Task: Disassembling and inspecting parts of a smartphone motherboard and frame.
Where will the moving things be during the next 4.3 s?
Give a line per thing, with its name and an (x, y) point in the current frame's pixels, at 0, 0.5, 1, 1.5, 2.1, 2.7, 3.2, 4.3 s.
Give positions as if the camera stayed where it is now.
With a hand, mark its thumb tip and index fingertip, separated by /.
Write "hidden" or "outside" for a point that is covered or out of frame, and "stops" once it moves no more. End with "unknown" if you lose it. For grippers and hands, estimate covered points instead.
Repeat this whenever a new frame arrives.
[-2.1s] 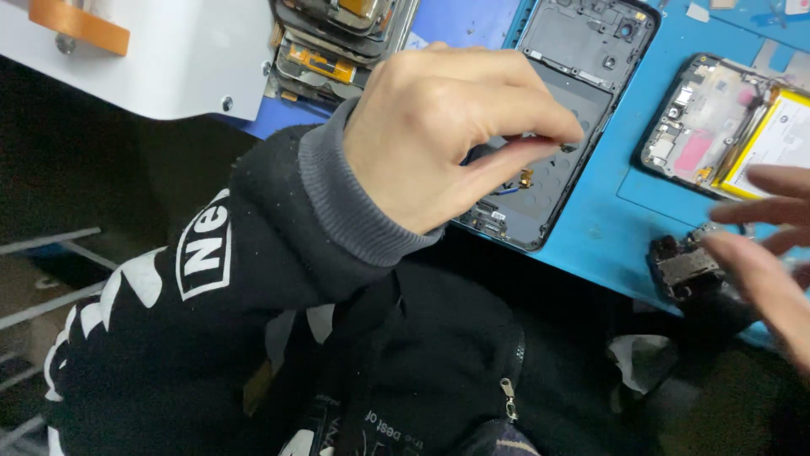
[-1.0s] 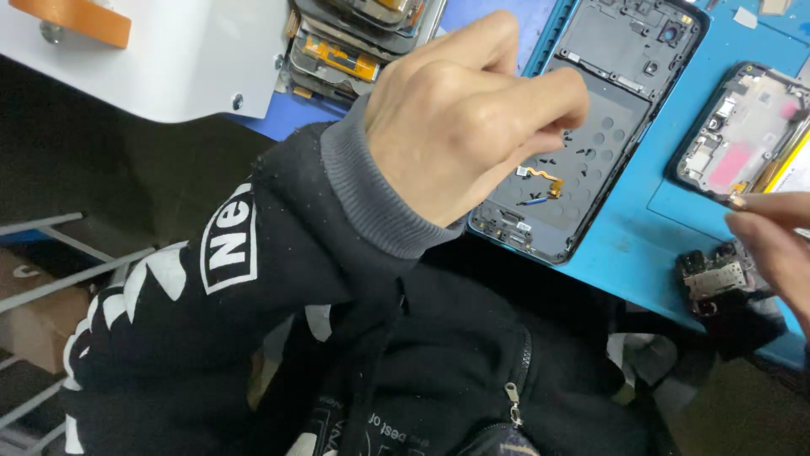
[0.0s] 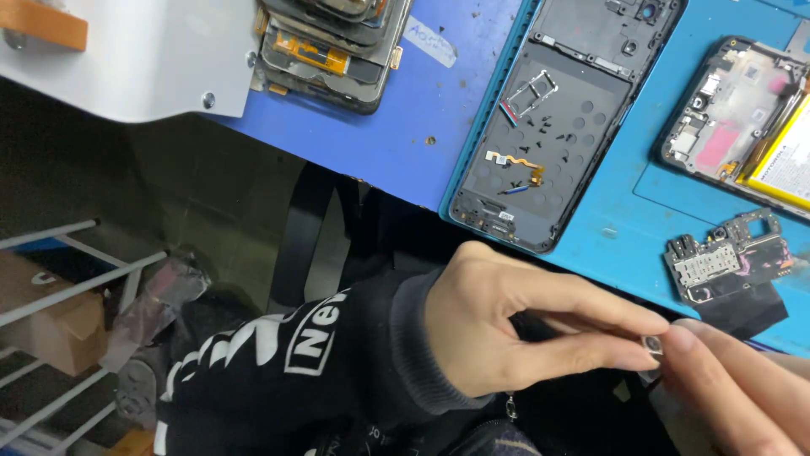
small camera module with orange flex connector: (653, 345) (706, 303) (695, 314) (704, 312) (777, 285) (781, 291) outside outside
left hand: (634, 357)/(644, 332) (685, 305)/(724, 271) (690, 322)/(721, 291) (705, 324)/(723, 287) (764, 305)/(803, 275) outside (749, 303)/outside (706, 302)/(720, 203)
right hand: (672, 382)/(680, 336) (698, 316)/(744, 286) (693, 319)/(741, 298) (705, 312)/(739, 303) (800, 302)/outside (742, 295)/(782, 281) (796, 315)/outside outside

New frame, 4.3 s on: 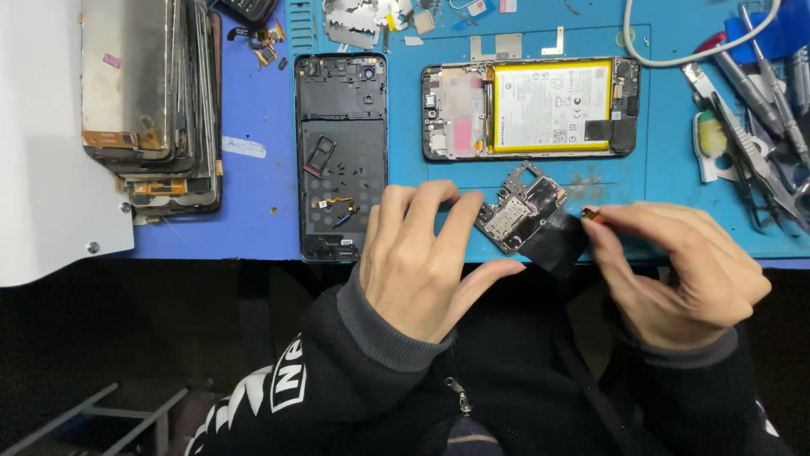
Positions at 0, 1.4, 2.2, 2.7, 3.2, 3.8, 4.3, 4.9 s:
small camera module with orange flex connector: (590, 214) (621, 224) (626, 238) (628, 206) (575, 216) (557, 227) (548, 227) (544, 235)
phone motherboard with black foil flap: (521, 210) (553, 214) (555, 233) (543, 225) (530, 224) (524, 232) (516, 231) (514, 236)
left hand: (512, 267)/(475, 195) (513, 253)/(506, 161) (539, 272)/(552, 249) (535, 255)/(521, 251) (531, 247)/(539, 225) (532, 243)/(543, 232) (527, 245)/(542, 224) (525, 238)/(534, 244)
right hand: (588, 214)/(616, 202) (623, 230)/(641, 218) (626, 233)/(643, 221) (635, 219)/(661, 213) (592, 228)/(615, 206) (577, 240)/(588, 202) (579, 236)/(571, 207) (570, 239)/(563, 216)

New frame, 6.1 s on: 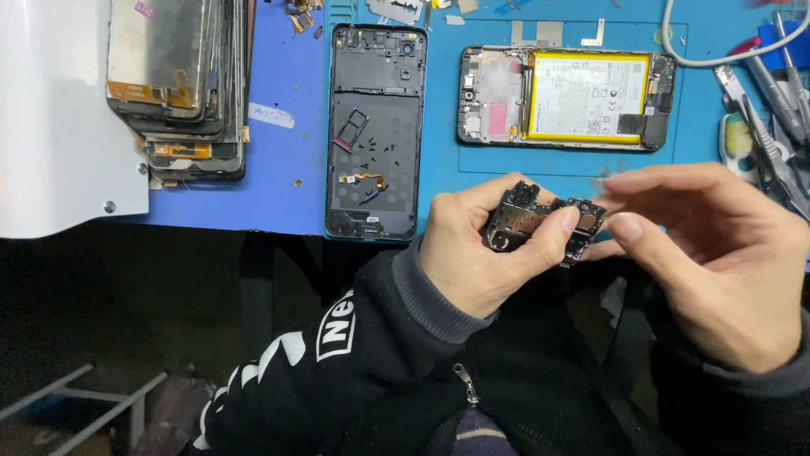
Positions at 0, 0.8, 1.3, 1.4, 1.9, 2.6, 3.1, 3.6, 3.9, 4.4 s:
small camera module with orange flex connector: (586, 220) hidden hidden hidden hidden hidden hidden (581, 226) (581, 202) (569, 209)
phone motherboard with black foil flap: (542, 222) (542, 223) (545, 224) (546, 224) (544, 225) (541, 225) (538, 225) (540, 227) (539, 210) (596, 202)
left hand: (571, 221)/(564, 221) (570, 220)/(571, 215) (560, 206)/(563, 216) (560, 208)/(566, 217) (575, 226)/(570, 223) (571, 227)/(558, 224) (569, 225)/(567, 224) (565, 225)/(565, 224) (559, 201)/(560, 205) (602, 294)/(544, 104)
right hand: (621, 217)/(625, 178) (602, 224)/(607, 192) (608, 224)/(607, 198) (607, 223)/(604, 202) (603, 227)/(598, 205) (605, 224)/(597, 206) (603, 209)/(595, 205) (608, 202)/(597, 199) (632, 221)/(620, 211) (653, 217)/(678, 206)

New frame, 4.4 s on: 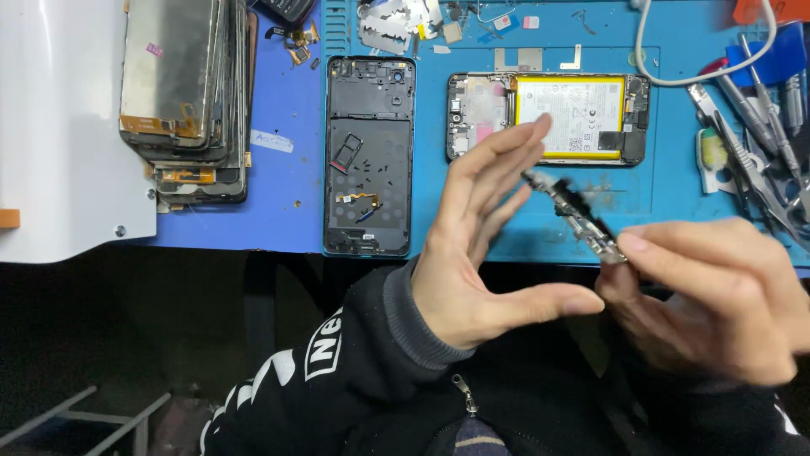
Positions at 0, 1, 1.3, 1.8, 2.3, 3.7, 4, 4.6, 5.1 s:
small camera module with orange flex connector: (551, 224) (530, 236) (531, 239) (539, 254) hidden (507, 246) (499, 249) (493, 246) hidden
phone motherboard with black foil flap: (576, 217) (535, 195) (534, 199) (540, 211) (533, 247) (480, 224) (469, 223) (468, 211) (468, 211)
black and blue phone back housing: (370, 155) (370, 155) (370, 155) (370, 155) (370, 155) (370, 155) (370, 155) (369, 158) (386, 152)
left hand: (581, 306)/(519, 128) (558, 284)/(521, 147) (556, 281)/(523, 152) (554, 283)/(529, 167) (557, 314)/(543, 199) (308, 261)/(301, 228) (298, 256)/(302, 231) (294, 262)/(290, 237) (301, 271)/(296, 234)
right hand: (629, 231)/(651, 221) (599, 255)/(586, 235) (595, 263)/(584, 243) (603, 264)/(590, 250) (570, 281)/(651, 213) (529, 272)/(540, 176) (527, 273)/(544, 190) (519, 281)/(529, 193) (382, 255)/(375, 227)

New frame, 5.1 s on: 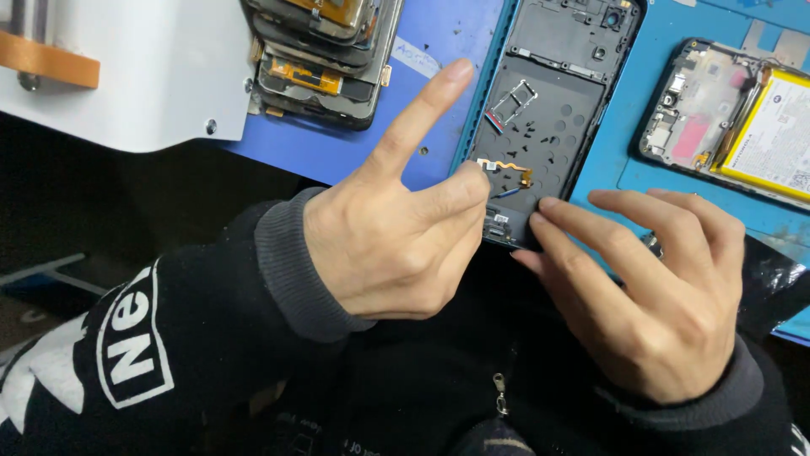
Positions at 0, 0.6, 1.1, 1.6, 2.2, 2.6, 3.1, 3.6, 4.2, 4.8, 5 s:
black and blue phone back housing: (557, 117) (567, 121) (557, 122) (560, 124) (551, 124) (553, 123) (555, 127) (565, 126) (572, 129) (565, 127) (576, 121)
left hand: (434, 243)/(438, 192) (435, 230)/(433, 203) (463, 225)/(479, 205) (478, 217)/(497, 193) (493, 292)/(537, 101) (492, 291)/(529, 100) (481, 338)/(513, 103) (477, 227)/(463, 196) (501, 207)/(474, 188) (457, 159)/(458, 149) (420, 219)/(436, 206)
right hand: (530, 249)/(546, 216) (543, 255)/(555, 233) (543, 265)/(550, 226) (539, 266)/(553, 230) (536, 266)/(548, 229) (541, 261)/(550, 238) (548, 256)/(557, 247) (547, 257)/(559, 246) (542, 260)/(551, 245) (553, 264)/(545, 249) (558, 258)/(550, 244)

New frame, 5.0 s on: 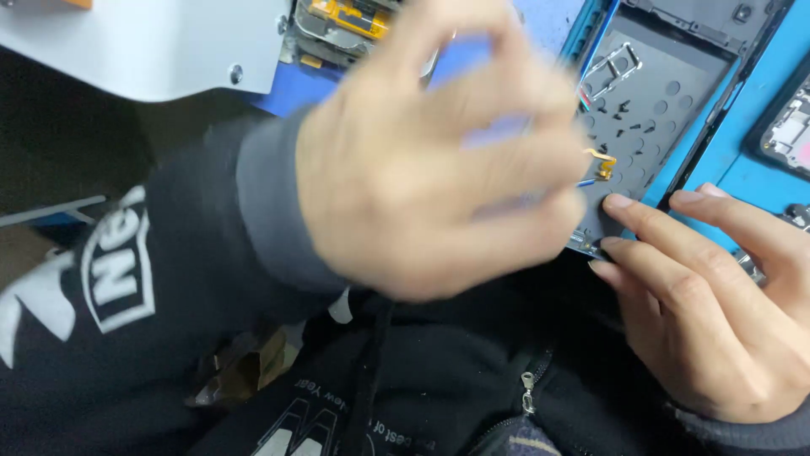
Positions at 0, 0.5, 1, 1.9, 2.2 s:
left hand: (484, 189)/(504, 176) (479, 238)/(516, 228) (471, 212)/(524, 204) (485, 232)/(525, 219) (487, 239)/(516, 221)

